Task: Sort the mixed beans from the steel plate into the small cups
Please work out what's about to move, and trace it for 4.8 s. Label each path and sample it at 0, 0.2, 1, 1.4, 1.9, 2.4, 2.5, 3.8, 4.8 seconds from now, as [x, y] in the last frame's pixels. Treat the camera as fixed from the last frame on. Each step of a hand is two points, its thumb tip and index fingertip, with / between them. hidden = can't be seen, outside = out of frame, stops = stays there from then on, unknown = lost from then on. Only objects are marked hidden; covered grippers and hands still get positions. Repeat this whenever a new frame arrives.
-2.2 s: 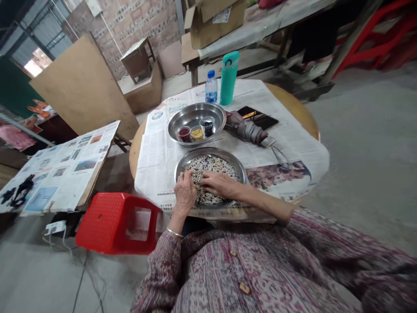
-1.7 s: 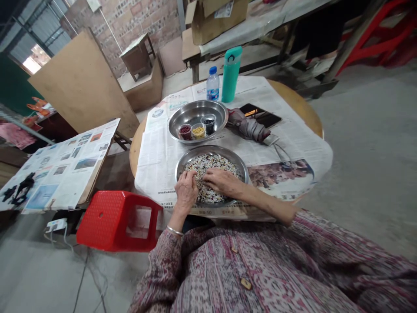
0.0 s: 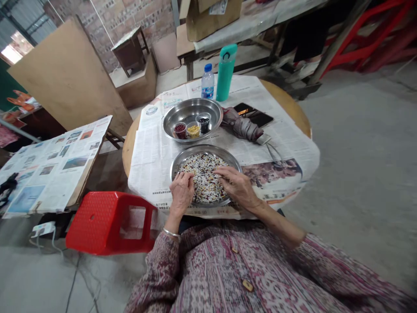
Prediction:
left hand: [191, 178]/[194, 177] [191, 178]/[195, 178] [206, 172]/[208, 165] [221, 195]/[223, 196] [208, 178]/[209, 167] [201, 186]/[207, 188] [201, 191]/[208, 193] [194, 181]/[191, 171] [187, 178]/[194, 176]
right hand: [220, 176]/[212, 173] [224, 175]/[212, 169] [225, 176]/[217, 172] [228, 175]/[219, 170] [227, 175]/[219, 171] [226, 175]/[219, 172] [226, 175]/[219, 172] [227, 175]/[221, 173] [227, 185]/[223, 189]

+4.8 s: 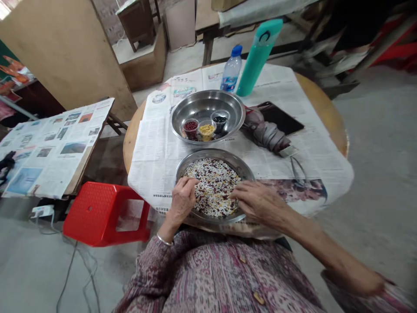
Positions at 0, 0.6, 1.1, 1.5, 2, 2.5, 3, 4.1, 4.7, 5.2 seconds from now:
left hand: [192, 184]/[201, 184] [184, 184]/[191, 182] [183, 184]/[188, 179] [181, 184]/[186, 179] [183, 184]/[188, 179] [183, 184]/[189, 180] [183, 184]/[190, 181] [184, 184]/[191, 181] [185, 183]/[191, 181] [196, 184]/[197, 177]
right hand: [237, 198]/[232, 202] [207, 189]/[196, 187] [209, 175]/[202, 172] [192, 190]/[187, 189] [197, 169]/[196, 166] [217, 184]/[214, 187] [203, 194]/[201, 195] [194, 186]/[185, 187] [228, 177]/[220, 172] [233, 191]/[227, 189]

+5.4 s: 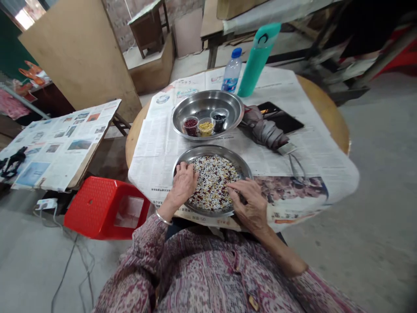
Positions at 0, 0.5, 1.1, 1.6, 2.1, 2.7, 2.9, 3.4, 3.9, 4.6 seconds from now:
left hand: [196, 173]/[196, 169] [230, 181]/[227, 173] [223, 190]/[225, 192] [220, 180]/[222, 170] [213, 192]/[218, 192] [211, 177]/[218, 179] [194, 169]/[200, 171] [215, 189]/[223, 185] [212, 189]/[214, 183] [214, 169]/[216, 167]
right hand: [230, 188]/[225, 187] [239, 187]/[230, 180] stops

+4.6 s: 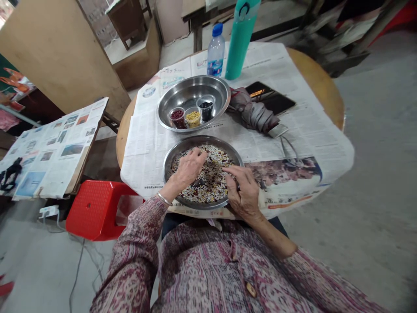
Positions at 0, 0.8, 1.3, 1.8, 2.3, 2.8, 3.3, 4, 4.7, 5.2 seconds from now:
left hand: [204, 161]/[207, 159] [176, 167]/[177, 174] [173, 155]/[176, 149] stops
right hand: [227, 177]/[220, 170] [220, 179]/[216, 177] [217, 192]/[218, 198] [185, 192]/[180, 191] [181, 165]/[180, 161] [209, 163]/[205, 165] [201, 186]/[194, 191] [213, 162]/[207, 160] [192, 167]/[188, 167] [197, 191]/[191, 191]

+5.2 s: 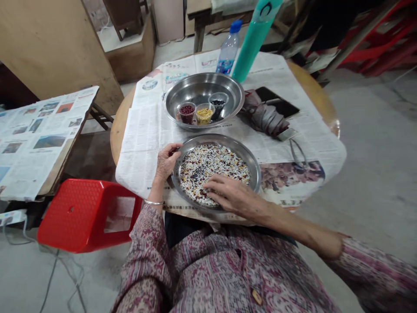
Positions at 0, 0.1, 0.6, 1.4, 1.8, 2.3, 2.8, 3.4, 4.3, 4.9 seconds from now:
small black bean: hidden hidden hidden hidden hidden [196, 155] [193, 110] [211, 97] [214, 100] hidden
right hand: [210, 192]/[202, 192] [203, 199]/[196, 200] [217, 152]/[208, 151] [200, 185]/[198, 188] [212, 156]/[206, 157] [196, 154]/[207, 161] [195, 111]/[192, 113] [212, 95]/[211, 97] [217, 100]/[215, 104] [206, 173]/[206, 178]

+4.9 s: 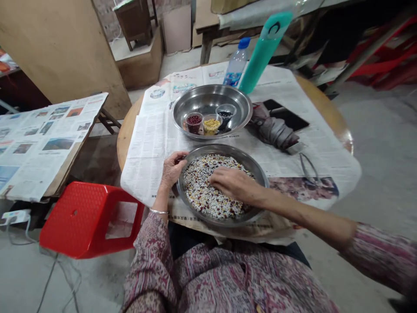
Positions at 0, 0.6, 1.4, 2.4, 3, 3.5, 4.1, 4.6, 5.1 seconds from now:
right hand: [212, 183]/[212, 188] [198, 203]/[196, 200] [216, 200]/[212, 202] [207, 177]/[204, 169] [218, 204]/[214, 209] [212, 175]/[210, 170] [213, 174]/[211, 174] [209, 202]/[200, 202] [215, 183]/[210, 185]

